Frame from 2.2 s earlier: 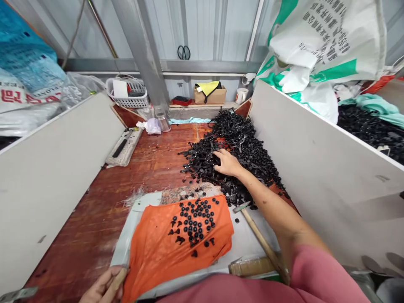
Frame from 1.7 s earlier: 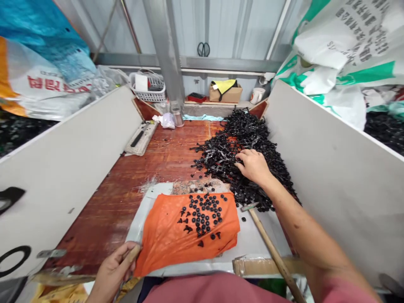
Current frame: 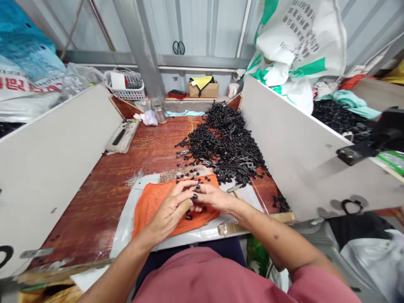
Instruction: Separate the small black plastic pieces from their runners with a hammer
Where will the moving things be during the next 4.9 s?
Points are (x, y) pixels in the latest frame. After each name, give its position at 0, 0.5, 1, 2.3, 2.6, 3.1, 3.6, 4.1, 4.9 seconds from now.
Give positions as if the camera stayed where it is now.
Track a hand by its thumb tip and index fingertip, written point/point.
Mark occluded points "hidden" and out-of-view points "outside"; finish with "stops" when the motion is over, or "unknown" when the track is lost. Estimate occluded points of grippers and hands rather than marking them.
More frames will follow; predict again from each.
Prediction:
wooden-handled hammer: (246, 210) (246, 210) (249, 215) (223, 228) (229, 224) (245, 209) (247, 215) stops
orange cloth: (167, 202) (167, 202) (167, 202) (167, 202) (167, 202) (167, 202) (167, 202) (167, 202) (178, 205)
black plastic runner: (195, 198) (112, 237) (123, 241) (168, 202) (165, 202) (169, 199) (173, 198) (173, 205) (167, 232)
left hand: (192, 197)/(201, 200) (108, 238)/(114, 230) (122, 243)/(126, 240) (168, 202)/(169, 203) (167, 203)/(164, 209) (169, 199)/(171, 201) (172, 198)/(170, 201) (173, 204)/(175, 203) (167, 232)/(168, 230)
right hand: (188, 197)/(189, 204) (247, 222)/(251, 219) (250, 226)/(247, 216) (221, 237)/(217, 228) (228, 233)/(224, 224) (234, 209)/(233, 200) (188, 212)/(187, 213) (192, 220)/(191, 221) (200, 228)/(197, 227)

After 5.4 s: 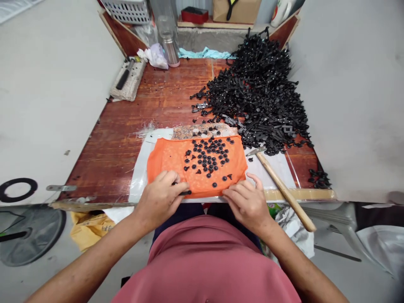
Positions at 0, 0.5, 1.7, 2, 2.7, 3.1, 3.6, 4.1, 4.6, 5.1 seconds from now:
black plastic runner: (184, 192) (198, 176) (194, 151) (176, 135) (185, 153) (169, 145) (170, 153) (158, 155) (162, 152) (162, 168)
left hand: (180, 189)/(187, 189) (195, 175)/(196, 177) (193, 150)/(192, 152) (174, 137)/(178, 138) (186, 154)/(186, 157) (173, 148)/(176, 148) (175, 155)/(169, 154) (154, 158)/(158, 152) (161, 155)/(162, 150) (159, 173)/(161, 173)
right hand: (228, 193)/(225, 193) (231, 171)/(230, 175) (215, 172)/(214, 176) (220, 168)/(218, 170) (203, 162)/(204, 165) (212, 159)/(209, 159) (186, 155)/(190, 158) (182, 160)/(186, 164) (176, 206)/(170, 202) (204, 201)/(195, 199)

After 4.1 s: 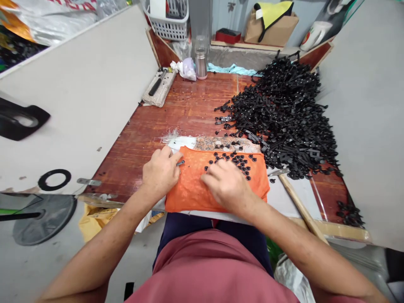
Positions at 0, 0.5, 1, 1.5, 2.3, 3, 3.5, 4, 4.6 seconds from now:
wooden-handled hammer: (304, 215) (304, 215) (304, 215) (300, 207) (310, 208) (257, 206) (258, 203) (258, 208) (241, 198)
black plastic runner: (181, 163) (183, 161) (186, 179) (193, 176) (203, 179) stops
left hand: (177, 166)/(180, 160) (184, 164)/(184, 158) (183, 184)/(184, 183) (189, 181)/(190, 182) (199, 182)/(196, 185) stops
right hand: (206, 173)/(208, 177) (194, 220)/(188, 214) (226, 220)/(216, 217) (281, 191)/(277, 186) (305, 218)/(304, 202) (265, 218)/(257, 212) (265, 214)/(255, 207) (260, 219)/(251, 206) (246, 205)/(230, 183)

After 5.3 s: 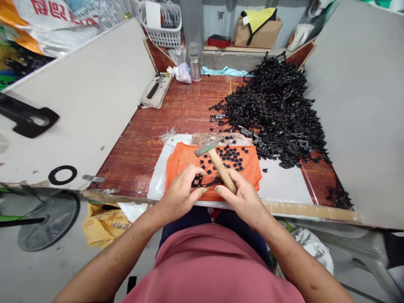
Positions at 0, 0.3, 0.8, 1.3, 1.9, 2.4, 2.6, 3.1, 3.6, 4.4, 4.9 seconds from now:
wooden-handled hammer: (225, 177) (233, 181) (228, 193) (265, 198) (259, 197) (253, 190) (244, 180) (237, 175) (243, 173) (220, 184) (267, 182)
black plastic runner: (203, 183) (206, 183) (207, 186) (200, 174) (201, 175) (202, 178) (201, 177) (201, 176) (203, 181) (222, 200) (189, 165)
left hand: (203, 186)/(205, 177) (196, 180)/(192, 159) (203, 177)/(208, 170) (198, 165)/(197, 166) (199, 165)/(198, 166) (201, 168)/(199, 168) (201, 168)/(199, 167) (198, 167)/(198, 164) (202, 168)/(200, 165) (215, 221)/(245, 238) (190, 164)/(188, 169)
right hand: (217, 186)/(216, 178) (219, 187)/(222, 188) (212, 199)/(213, 196) (256, 200)/(254, 192) (252, 202)/(248, 194) (253, 194)/(246, 180) (244, 184)/(236, 166) (237, 180)/(227, 162) (242, 179)/(234, 171) (216, 194)/(217, 195) (259, 178)/(251, 174)

